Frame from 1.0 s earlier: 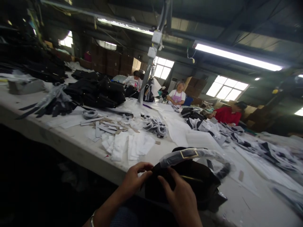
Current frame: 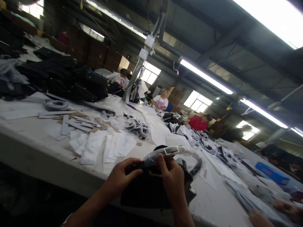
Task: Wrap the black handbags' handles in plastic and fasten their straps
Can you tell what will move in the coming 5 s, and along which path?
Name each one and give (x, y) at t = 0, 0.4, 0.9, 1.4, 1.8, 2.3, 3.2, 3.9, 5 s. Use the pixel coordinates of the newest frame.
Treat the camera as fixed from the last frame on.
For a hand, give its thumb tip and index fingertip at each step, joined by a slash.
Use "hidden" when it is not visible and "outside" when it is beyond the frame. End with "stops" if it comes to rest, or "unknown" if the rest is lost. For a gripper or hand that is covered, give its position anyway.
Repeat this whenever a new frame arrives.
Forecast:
black handbag with gold buckle: (155, 182) (155, 185) (160, 178) (171, 177) (169, 187) (169, 185) (179, 195) (181, 202) (180, 199)
clear plastic handle sleeve: (178, 151) (180, 150) (195, 155) (202, 156) (193, 183) stops
right hand: (161, 155)/(157, 157) (179, 146)/(172, 150) (204, 153)/(204, 156) (200, 165)/(191, 167) (164, 167)/(164, 157) (173, 147)/(169, 145) (169, 158)/(170, 146) (175, 166)/(174, 158) (201, 153)/(190, 158)

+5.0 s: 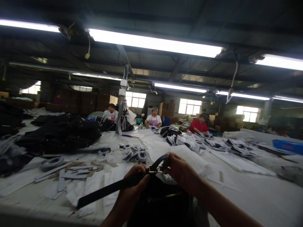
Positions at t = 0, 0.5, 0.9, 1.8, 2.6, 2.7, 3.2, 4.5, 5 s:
black handbag with gold buckle: (162, 203) (166, 203) (166, 200) (167, 199) (165, 202) (165, 202) (159, 199) (163, 199) (159, 198)
left hand: (151, 175)/(147, 173) (158, 177)/(156, 167) (157, 176)/(156, 169) (160, 178)/(159, 168) (157, 174)/(161, 169) (157, 174)/(162, 170) (157, 170)/(160, 168) (155, 169)/(154, 168) (152, 182)/(151, 166)
right hand: (167, 155)/(164, 162) (164, 162)/(156, 160) (176, 145)/(173, 140) (171, 162)/(165, 162) (159, 162)/(157, 163) (159, 162)/(157, 163) (155, 161)/(154, 163) (165, 141)/(163, 145) (183, 120)/(176, 125)

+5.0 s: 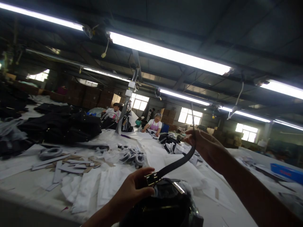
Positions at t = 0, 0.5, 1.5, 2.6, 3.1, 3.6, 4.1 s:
black handbag with gold buckle: (163, 205) (161, 208) (154, 218) (147, 225) (158, 208) (153, 217) (151, 224)
left hand: (156, 188)/(155, 172) (154, 183)/(153, 173) (118, 189)/(118, 185) (130, 180)/(132, 169) (146, 195)/(145, 184) (144, 195)/(143, 186) (145, 203)/(145, 193)
right hand: (193, 132)/(186, 135) (171, 167)/(179, 178) (158, 190)/(156, 182) (147, 149)/(148, 153) (167, 140)/(169, 149) (156, 182)/(162, 193) (147, 189)/(151, 202)

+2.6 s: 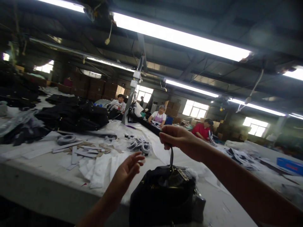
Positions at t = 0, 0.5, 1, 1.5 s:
black handbag with gold buckle: (162, 199) (169, 187) (163, 195) (160, 200)
left hand: (142, 163)/(143, 154) (155, 177)/(154, 168) (154, 177)/(152, 170) (155, 183)/(155, 175)
right hand: (160, 135)/(160, 139) (179, 127)/(180, 136) (165, 166)/(170, 176) (156, 172)/(160, 182)

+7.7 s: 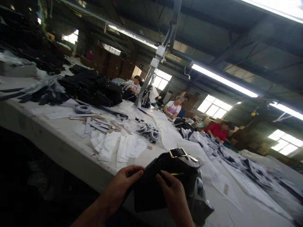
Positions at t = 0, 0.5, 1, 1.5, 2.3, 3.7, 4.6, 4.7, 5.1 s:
black handbag with gold buckle: (163, 180) (165, 178) (165, 179) (165, 182) (163, 181) (161, 178) (172, 177) (172, 178) (171, 179)
left hand: (145, 172)/(148, 169) (151, 172)/(151, 169) (152, 171)/(154, 168) (152, 172)/(154, 169) (153, 170)/(154, 168) (151, 168)/(153, 170) (154, 172)/(155, 170) stops
right hand: (157, 175)/(154, 172) (158, 174)/(159, 166) (159, 174)/(157, 169) (160, 175)/(159, 170) (158, 173)/(160, 170) (158, 175)/(159, 172) (161, 173)/(158, 168) stops

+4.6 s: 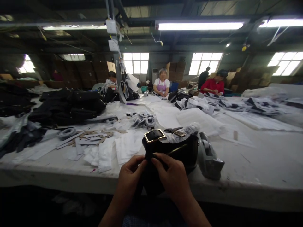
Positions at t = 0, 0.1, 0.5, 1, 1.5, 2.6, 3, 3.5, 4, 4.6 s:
black handbag with gold buckle: (168, 158) (169, 158) (167, 160) (163, 157) (161, 158) (163, 160) (176, 163) (185, 151) (186, 154) (188, 149)
clear plastic handle sleeve: (180, 134) (180, 134) (180, 134) (180, 134) (180, 134) (179, 132) (188, 117) (189, 118) (188, 124) (184, 122)
left hand: (148, 161)/(149, 158) (148, 161)/(148, 159) (147, 160)/(148, 159) (148, 159)/(146, 160) (147, 158)/(147, 160) (144, 143)/(156, 140) (167, 142)/(169, 141) (178, 140)/(182, 134) (178, 140)/(170, 138) (182, 108)/(187, 129)
right hand: (155, 159)/(151, 156) (155, 159)/(151, 155) (153, 160)/(151, 155) (151, 158)/(154, 158) (152, 160)/(153, 155) (179, 131)/(164, 135) (192, 106)/(178, 108) (193, 107)/(178, 110) (186, 126)/(170, 125) (169, 143)/(155, 145)

